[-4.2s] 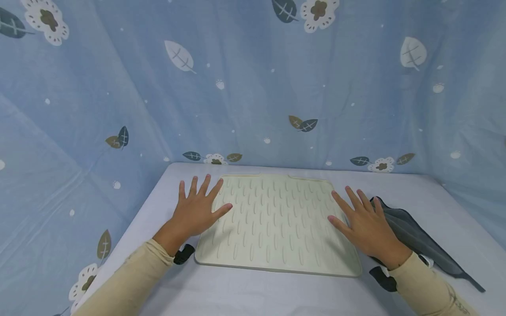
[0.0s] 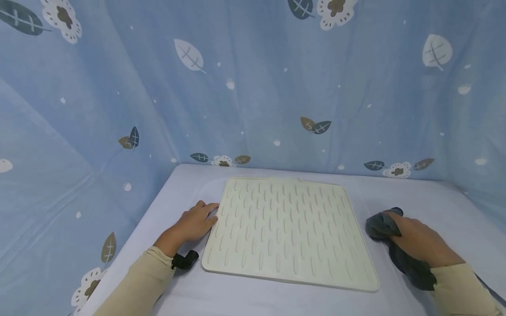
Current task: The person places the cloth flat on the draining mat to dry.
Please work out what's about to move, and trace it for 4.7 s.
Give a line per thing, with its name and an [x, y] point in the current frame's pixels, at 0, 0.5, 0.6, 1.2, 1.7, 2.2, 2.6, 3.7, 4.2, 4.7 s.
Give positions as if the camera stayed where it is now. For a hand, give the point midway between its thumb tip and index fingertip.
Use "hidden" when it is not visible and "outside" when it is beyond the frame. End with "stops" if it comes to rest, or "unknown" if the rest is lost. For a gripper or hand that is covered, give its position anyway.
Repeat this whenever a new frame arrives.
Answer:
dark gray cloth with pink underside: [392, 237] [385, 232] [382, 228] [377, 224] [371, 224] [363, 225] [348, 226] [311, 214] [302, 214] [298, 220]
right hand: [389, 229] [384, 221] [382, 218] [377, 213] [372, 212] [361, 216] [344, 217] [308, 203] [300, 205] [295, 211]

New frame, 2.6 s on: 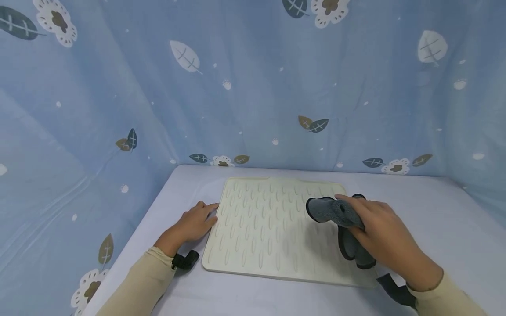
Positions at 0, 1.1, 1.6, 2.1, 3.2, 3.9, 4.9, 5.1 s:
dark gray cloth with pink underside: [345, 223] [309, 212] [300, 212] [296, 219] [299, 222] [299, 223] [303, 224] [304, 224]
left hand: [215, 213] [215, 211] [215, 211] [215, 211] [215, 211] [216, 211] [225, 207] [254, 220]
right hand: [342, 214] [306, 201] [299, 203] [294, 210] [291, 226] [307, 223] [322, 229] [322, 227]

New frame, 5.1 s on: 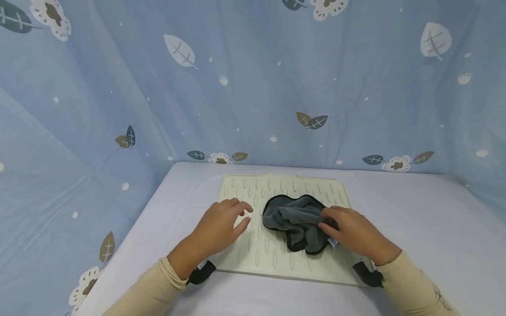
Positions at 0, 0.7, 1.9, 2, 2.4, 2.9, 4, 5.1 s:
dark gray cloth with pink underside: [300, 223] [303, 223] [300, 222] [300, 222] [300, 222] [300, 221] [292, 218] [291, 217]
left hand: [250, 218] [291, 235] [286, 244] [286, 244] [282, 244] [272, 233] [245, 227] [264, 240]
right hand: [319, 226] [316, 228] [314, 228] [314, 228] [314, 228] [315, 227] [317, 227] [311, 235]

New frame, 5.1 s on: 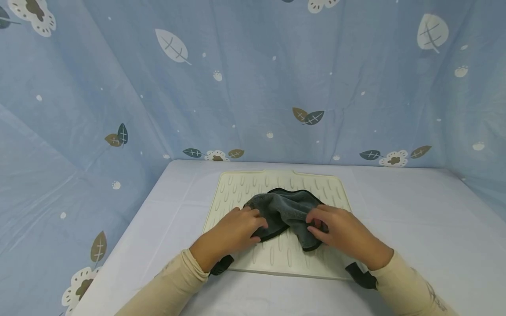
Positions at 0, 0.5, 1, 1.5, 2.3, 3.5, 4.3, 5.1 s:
left hand: [261, 238] [257, 241] [253, 242] [246, 235] [237, 227] [252, 234] [245, 227] [237, 226]
right hand: [308, 231] [306, 247] [312, 231] [320, 219] [332, 210] [322, 218] [333, 220] [334, 216]

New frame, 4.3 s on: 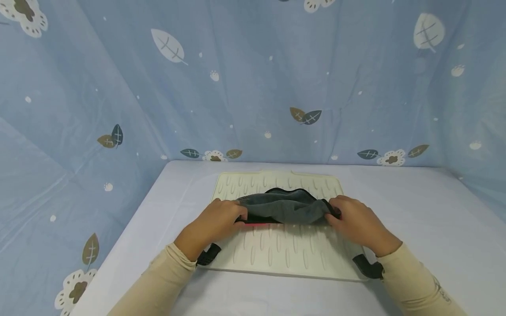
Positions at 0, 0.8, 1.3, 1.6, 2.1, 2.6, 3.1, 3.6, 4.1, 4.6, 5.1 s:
dark gray cloth with pink underside: [287, 206] [286, 213] [285, 214] [284, 214] [286, 213] [287, 213] [286, 217] [284, 222] [281, 225] [279, 228] [278, 230]
left hand: [242, 227] [234, 227] [241, 231] [241, 228] [241, 223] [238, 220] [237, 228] [237, 239] [231, 253] [232, 262] [238, 243]
right hand: [331, 220] [331, 216] [328, 213] [312, 226] [303, 241] [306, 247] [307, 250] [304, 256] [306, 267] [304, 274] [298, 264]

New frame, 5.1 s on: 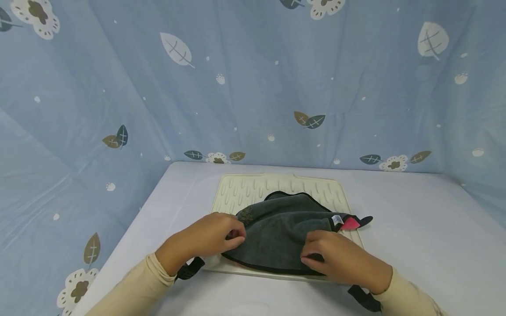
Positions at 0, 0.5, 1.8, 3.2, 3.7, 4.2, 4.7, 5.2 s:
left hand: [241, 245] [255, 213] [257, 218] [258, 215] [261, 211] [261, 212] [259, 212] [255, 206]
right hand: [301, 266] [304, 236] [307, 241] stops

